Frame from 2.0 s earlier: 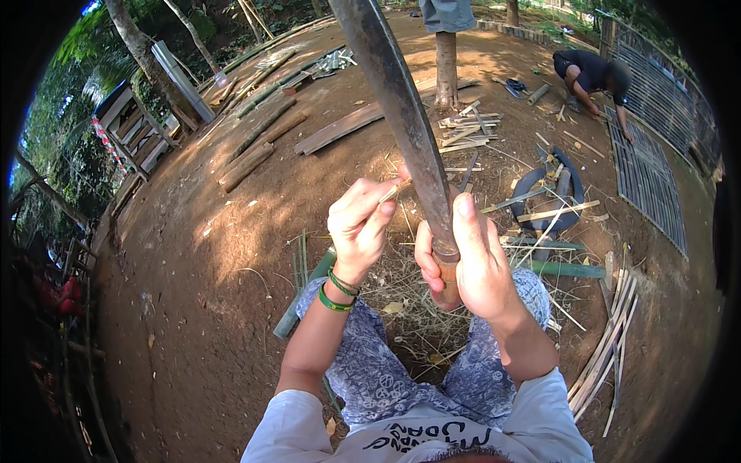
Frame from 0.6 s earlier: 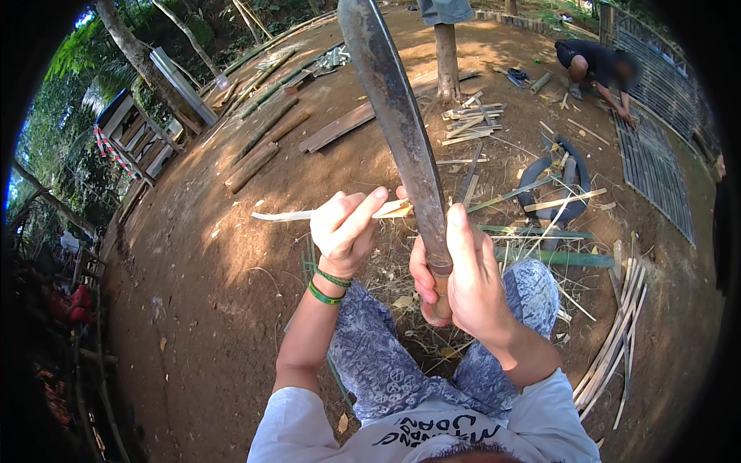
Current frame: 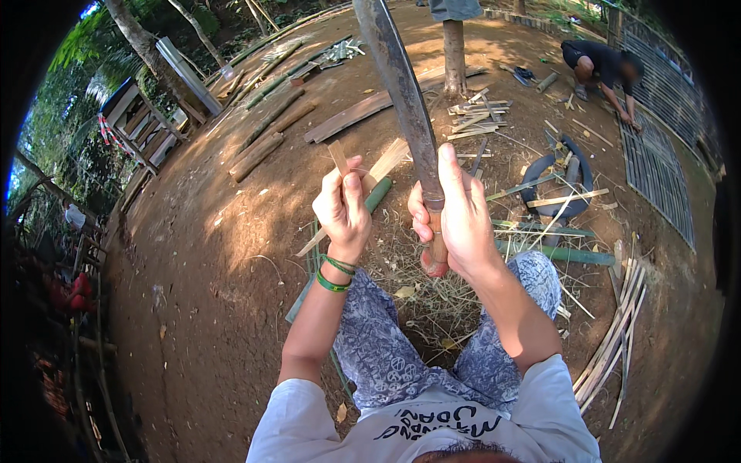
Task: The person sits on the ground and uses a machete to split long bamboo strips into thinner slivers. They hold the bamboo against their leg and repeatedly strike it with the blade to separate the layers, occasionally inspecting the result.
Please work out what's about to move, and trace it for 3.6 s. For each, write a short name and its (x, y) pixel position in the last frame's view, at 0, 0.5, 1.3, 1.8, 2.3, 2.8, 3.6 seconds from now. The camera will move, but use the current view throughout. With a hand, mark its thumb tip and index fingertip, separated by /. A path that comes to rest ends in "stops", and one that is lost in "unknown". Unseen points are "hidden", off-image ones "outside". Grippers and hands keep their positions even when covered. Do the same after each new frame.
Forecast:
machete with wooden handle: (415, 125) (406, 106) (418, 120) (428, 123) (420, 135) (427, 183) (420, 191)
long flat pale bamboo strip: (388, 162) (406, 192) (410, 198) (406, 176) (415, 204) (416, 238) (421, 233)
thin pale bamboo sliver: (345, 185) (268, 199) (356, 252) stops
left hand: (351, 174)/(353, 161) (339, 156)/(323, 122) (410, 147)/(402, 137) (411, 135)/(404, 124) (418, 164)/(415, 157) (425, 211)/(425, 203) (425, 196)/(425, 190)
right hand: (451, 148)/(423, 204) (449, 127)/(442, 179) (456, 143)/(436, 200) (464, 134)/(443, 205) (454, 167)/(431, 196) (451, 210)/(430, 218) (440, 219)/(426, 215)

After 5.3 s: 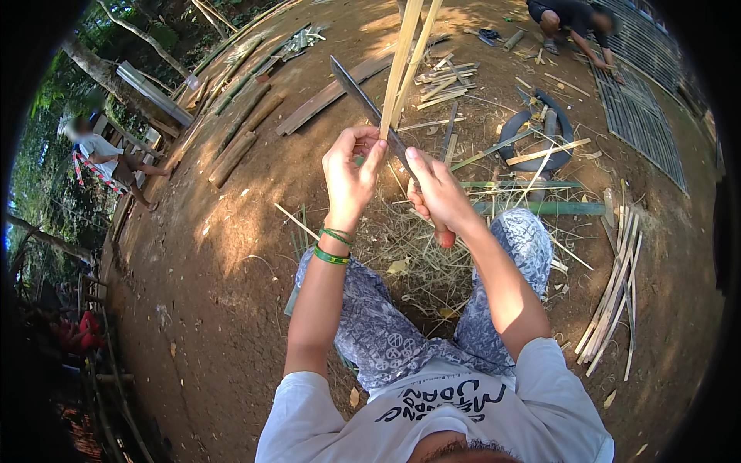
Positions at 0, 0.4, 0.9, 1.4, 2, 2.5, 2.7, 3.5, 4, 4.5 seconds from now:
machete with wooden handle: (388, 135) (381, 136) (378, 137) (358, 134) (355, 144) (358, 136) (371, 138) (361, 136) (369, 148) (366, 153)
long flat pale bamboo strip: (387, 122) (378, 131) (377, 132) (355, 133) (341, 137) (343, 125) (367, 134) (355, 138) (355, 146) (353, 144)
left hand: (385, 143)/(376, 134) (382, 149)/(372, 143) (381, 153)/(374, 148) (359, 149)/(352, 145) (353, 157)/(346, 151) (354, 142)/(347, 140) (367, 151)/(362, 150) (365, 156)/(359, 156) (360, 158)/(357, 159) (359, 154)/(355, 152)
right hand: (412, 150)/(400, 167) (408, 158)/(403, 163) (403, 164)/(399, 167) (384, 157)/(379, 166) (374, 165)/(368, 163) (379, 146)/(377, 158) (387, 144)/(370, 171) (375, 149)/(375, 172) (380, 144)/(376, 179) (387, 167)/(383, 179)

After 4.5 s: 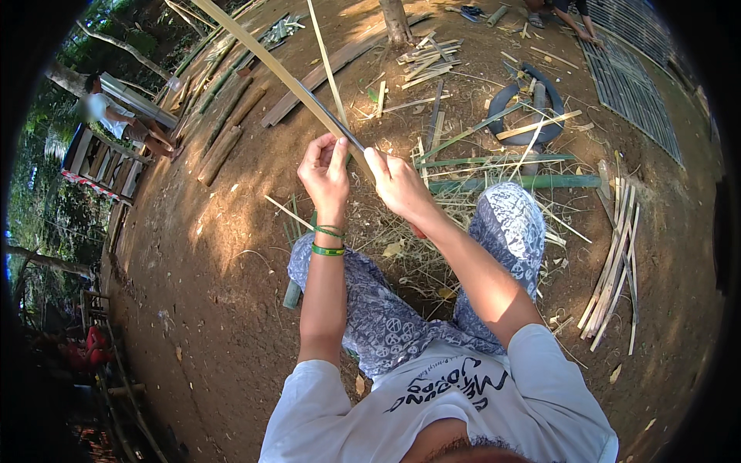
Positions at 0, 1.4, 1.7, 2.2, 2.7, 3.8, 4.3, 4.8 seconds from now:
machete with wooden handle: (350, 138) (357, 123) (354, 107) (351, 119) (359, 115) (366, 109) (414, 31) (488, 21)
long flat pale bamboo strip: (336, 130) (392, 172) (390, 148) (378, 145) (377, 146) (382, 149) (355, 182) (332, 139)
long flexible bamboo sliver: hidden (461, 154) (454, 146) (414, 165) (366, 174) (354, 155) (367, 195) (489, 245)
left hand: (343, 139)/(338, 137) (353, 136)/(358, 129) (358, 119)/(363, 109) (359, 105)/(366, 101) (368, 111)/(378, 124) (370, 109)/(381, 115) (341, 152)/(352, 165) (321, 116)/(332, 126)
right hand: (373, 150)/(370, 163) (385, 140)/(379, 124) (386, 124)/(382, 96) (381, 126)/(373, 86) (389, 124)/(389, 85) (388, 114)/(398, 88) (426, 39)/(437, 54) (486, 23)/(496, 51)

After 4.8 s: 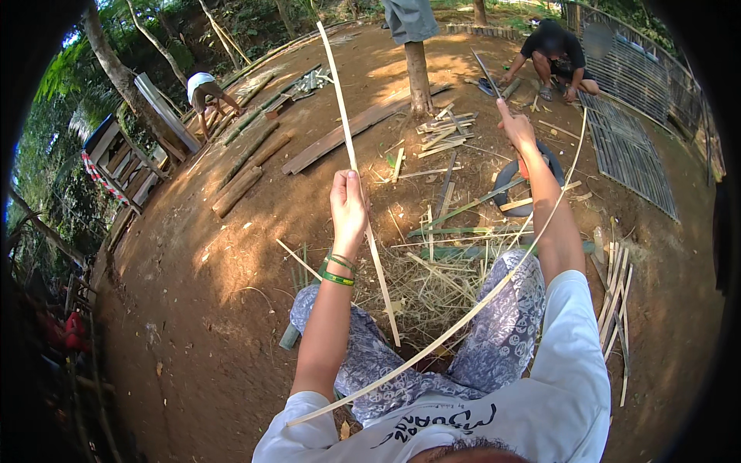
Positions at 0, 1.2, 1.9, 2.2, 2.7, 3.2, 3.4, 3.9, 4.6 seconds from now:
machete with wooden handle: (500, 100) (510, 120) (465, 274) (458, 278) (482, 245) (454, 282) (454, 283) (483, 278) (447, 287)
long flat pale bamboo strip: (359, 194) (436, 226) (482, 269) (476, 268) (475, 267) (476, 264) (477, 266) (463, 262) (466, 268)
long flexible bamboo sliver: (486, 301) (441, 338) stops
left hand: (353, 173)/(360, 183) (443, 194)/(466, 201) (472, 279)/(482, 262) (463, 282)/(475, 264) (456, 289)/(471, 270) (458, 291)/(465, 298) (458, 291)/(467, 298) (446, 284)/(460, 280) (450, 287)/(464, 270)
right hand: (498, 102)/(505, 128) (492, 137)/(487, 138) (484, 297)/(500, 268) (472, 299)/(491, 262) (501, 275)/(514, 246) (472, 300)/(487, 264) (474, 302)/(489, 266) (503, 288)/(519, 259) (466, 303)/(481, 275)

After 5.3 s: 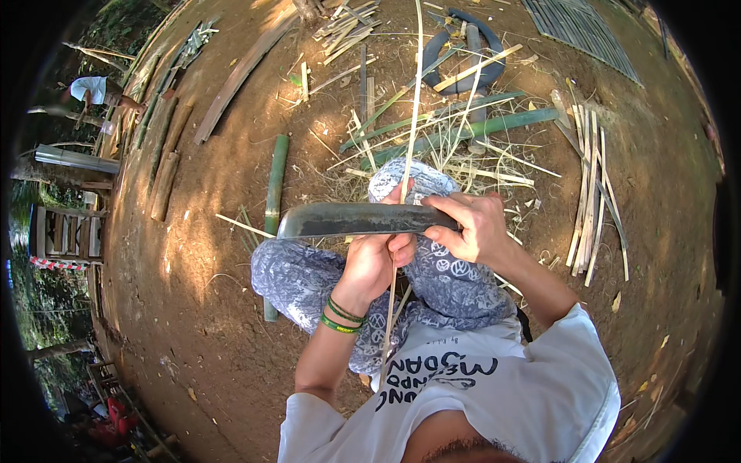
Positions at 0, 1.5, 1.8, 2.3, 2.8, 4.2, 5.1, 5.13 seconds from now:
machete with wooden handle: (388, 219) (411, 128) (396, 210) (394, 224) (398, 223) (418, 210) (463, 124) (473, 114)
long flat pale bamboo strip: (404, 194) (413, 206) (404, 223) (404, 228) (404, 230) (423, 243) (424, 293) (424, 293)
left hand: (396, 214)/(402, 183) (403, 227)/(417, 216) (403, 230)/(414, 218) (399, 248)/(405, 225) (395, 271)/(397, 245) (390, 336)/(394, 311) (373, 398)/(377, 380) (373, 397)/(377, 379)
right hand: (424, 235)/(430, 203) (436, 168)/(445, 140) (421, 224)/(429, 176) (415, 234)/(428, 181) (420, 237)/(434, 181) (442, 229)/(456, 182) (488, 151)/(498, 137) (493, 148)/(501, 137)

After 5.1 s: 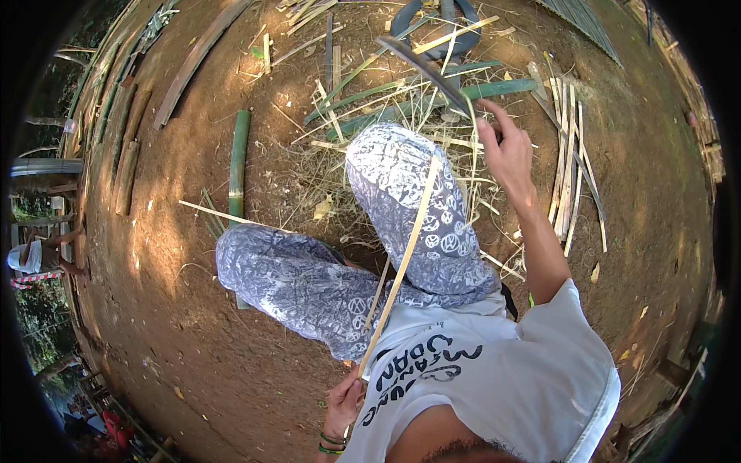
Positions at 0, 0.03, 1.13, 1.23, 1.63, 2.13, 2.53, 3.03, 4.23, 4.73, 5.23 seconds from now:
machete with wooden handle: (446, 89) (457, 79) (455, 10) outside outside (292, 47) (411, 9) (379, 177) (420, 129) (383, 199) (501, 49)
long flat pale bamboo strip: (403, 269) (402, 269) (365, 244) (355, 229) (86, 330) (235, 207) (336, 241) (389, 204) (387, 226) (391, 215) (411, 193)
left hand: (360, 384)/(361, 364) (360, 382)/(361, 363) (346, 334)/(353, 320) (338, 319)/(346, 303) unknown
right hand: (475, 119)/(483, 105) (480, 116)/(486, 104) (411, 80)/(413, 71) (405, 57)/(406, 45) (402, 66)/(355, 73) (283, 117)/(281, 117) (393, 48)/(382, 54) (412, 190)/(420, 138) (434, 169)/(459, 132) (415, 218)/(420, 160) (461, 93)/(460, 87)

